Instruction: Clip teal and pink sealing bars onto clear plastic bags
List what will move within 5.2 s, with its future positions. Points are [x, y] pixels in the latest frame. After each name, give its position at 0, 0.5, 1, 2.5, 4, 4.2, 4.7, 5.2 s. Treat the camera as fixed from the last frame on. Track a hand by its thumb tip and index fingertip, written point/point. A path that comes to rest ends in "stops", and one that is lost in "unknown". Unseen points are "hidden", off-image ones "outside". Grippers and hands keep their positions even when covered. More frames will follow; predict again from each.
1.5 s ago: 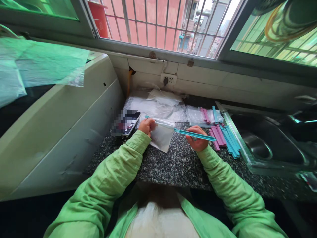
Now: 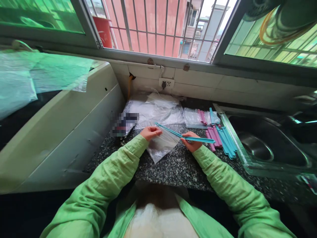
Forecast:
clear plastic bag: [161, 145] [168, 107] [164, 99] stops
teal hinged sealing bar: [182, 138] [185, 141] [185, 140] [186, 138] [176, 139] [176, 138] [176, 136] [179, 137]
left hand: [164, 131]/[160, 132] [168, 95]/[165, 97] [162, 87]/[160, 87] [158, 121]/[157, 127] [152, 121]/[152, 127] stops
right hand: [182, 138]/[182, 137] [185, 142]/[185, 142] [185, 140]/[184, 140] [185, 139]/[185, 138] [175, 139]/[175, 139] [175, 139]/[175, 138] [180, 137]/[181, 135] [184, 136]/[184, 134]

